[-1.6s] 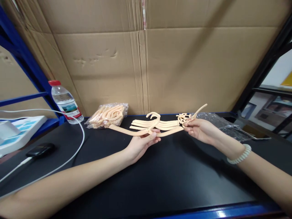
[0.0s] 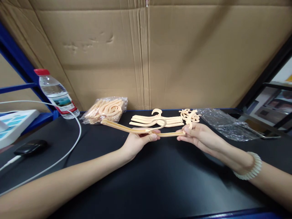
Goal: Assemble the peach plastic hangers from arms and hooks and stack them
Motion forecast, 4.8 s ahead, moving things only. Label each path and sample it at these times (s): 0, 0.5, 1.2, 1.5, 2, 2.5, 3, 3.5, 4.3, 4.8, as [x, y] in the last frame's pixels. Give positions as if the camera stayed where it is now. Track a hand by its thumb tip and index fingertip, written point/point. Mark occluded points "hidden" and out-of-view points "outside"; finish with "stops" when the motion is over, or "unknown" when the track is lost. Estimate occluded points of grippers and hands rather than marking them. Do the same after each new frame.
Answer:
peach plastic hanger: [148, 130] [148, 128] [152, 125] [162, 120] [159, 137] [153, 139] stops
small peach hooked arm piece: [191, 122] [196, 120] [204, 114] [211, 111] [206, 117] [196, 134] stops
left hand: [159, 136]/[159, 132] [159, 133]/[158, 132] [155, 127]/[154, 125] [145, 122]/[143, 120] [140, 140]/[135, 138] [136, 144]/[135, 144] [133, 144]/[134, 144] [131, 141]/[132, 141] [126, 124]/[129, 122] [132, 125]/[135, 125]
right hand: [181, 130]/[184, 131] [182, 126]/[184, 129] [185, 124]/[186, 122] [193, 119]/[193, 118] [201, 120]/[200, 121] [196, 135]/[196, 135] [198, 134]/[199, 134] [200, 134]/[198, 133] [199, 115]/[196, 115] [181, 125]/[180, 124]

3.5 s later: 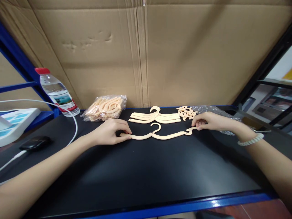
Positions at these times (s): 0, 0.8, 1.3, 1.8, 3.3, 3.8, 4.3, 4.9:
peach plastic hanger: [153, 120] [153, 120] [153, 120] [154, 121] [151, 110] [141, 119] [144, 123] [145, 122]
left hand: [130, 136]/[131, 136] [125, 120]/[128, 119] [131, 121]/[134, 121] [132, 121]/[134, 122] [138, 120]/[141, 115] [151, 130]/[151, 125] [154, 133]/[154, 130] [154, 132]/[154, 129]
right hand: [196, 129]/[194, 128] [195, 111]/[192, 111] [178, 121]/[177, 120] [178, 122]/[177, 121] [175, 129]/[176, 129] [171, 141]/[170, 139] [193, 111]/[192, 112] [194, 114]/[187, 116]

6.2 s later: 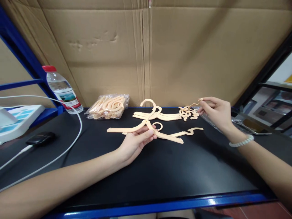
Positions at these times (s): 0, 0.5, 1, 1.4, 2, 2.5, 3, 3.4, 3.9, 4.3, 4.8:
peach plastic hanger: [146, 121] [143, 122] [140, 121] [139, 122] [141, 125] [142, 124] [139, 121] [135, 120] [147, 117] [153, 127] [153, 137]
small peach hooked arm piece: [193, 105] [178, 108] [184, 115] [183, 119] [181, 121] [184, 119] [191, 118] [186, 115] [193, 113] [194, 118] [195, 130]
left hand: [155, 131]/[155, 129] [154, 131]/[154, 129] [150, 128]/[150, 126] [150, 129]/[151, 126] [152, 131]/[153, 128] [153, 132]/[153, 130] [150, 129]/[149, 129] [148, 126]/[146, 126] [139, 119]/[138, 117] [136, 131]/[137, 126] [134, 140]/[137, 139]
right hand: [199, 102]/[197, 103] [180, 121]/[182, 117] [178, 125]/[180, 125] [179, 125]/[182, 127] [176, 127]/[181, 129] [175, 129]/[182, 129] [176, 127]/[182, 128] [184, 115]/[183, 118] [197, 110]/[201, 112] [197, 117]/[201, 119] [198, 129]/[202, 131]

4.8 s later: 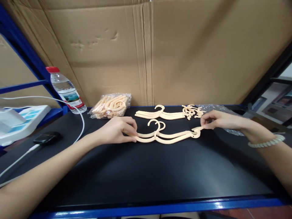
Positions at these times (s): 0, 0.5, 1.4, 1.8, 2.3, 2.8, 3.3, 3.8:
peach plastic hanger: [155, 137] [158, 135] [158, 135] [162, 137] [163, 138] [163, 140] [162, 137] [161, 138]
small peach hooked arm piece: [197, 129] [197, 129] [197, 129] [194, 125] [194, 124] [194, 123] [195, 123] [192, 121]
small peach hooked arm piece: [199, 130] [200, 130] [198, 128] [197, 127] [196, 127] [197, 122] stops
left hand: [136, 139]/[139, 138] [139, 138]/[142, 137] [144, 139]/[149, 136] [146, 140]/[151, 138] [146, 143]/[151, 140] [147, 145]/[147, 143] [149, 146]/[154, 140] [152, 146]/[159, 137]
right hand: [203, 128]/[207, 130] [202, 129]/[205, 130] [196, 127]/[193, 127] [195, 124]/[193, 125] [195, 122]/[191, 124] [175, 147]/[175, 139] [173, 141]/[167, 140] [173, 141]/[162, 138]

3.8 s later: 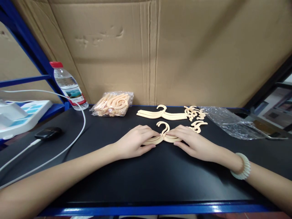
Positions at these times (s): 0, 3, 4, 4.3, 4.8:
peach plastic hanger: [162, 115] [162, 115] [161, 115] [160, 115] [162, 102]
small peach hooked arm piece: [198, 122] [211, 126] stops
small peach hooked arm piece: [200, 125] [212, 129] stops
left hand: [154, 145]/[161, 137] [147, 131]/[152, 126] [140, 120]/[144, 117] [142, 118]/[143, 119] [142, 113]/[141, 110]

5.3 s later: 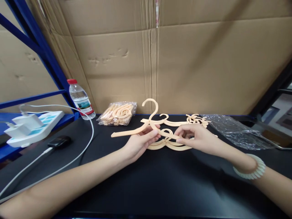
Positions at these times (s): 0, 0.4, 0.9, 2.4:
peach plastic hanger: [149, 122] [155, 124] [153, 126] [150, 126]
left hand: [159, 132]/[158, 128] [166, 136]/[165, 133] [162, 137]/[163, 134] [161, 137]/[160, 133]
right hand: [175, 141]/[175, 141] [206, 108]/[205, 110] [203, 119]/[205, 122] [212, 112]/[211, 114]

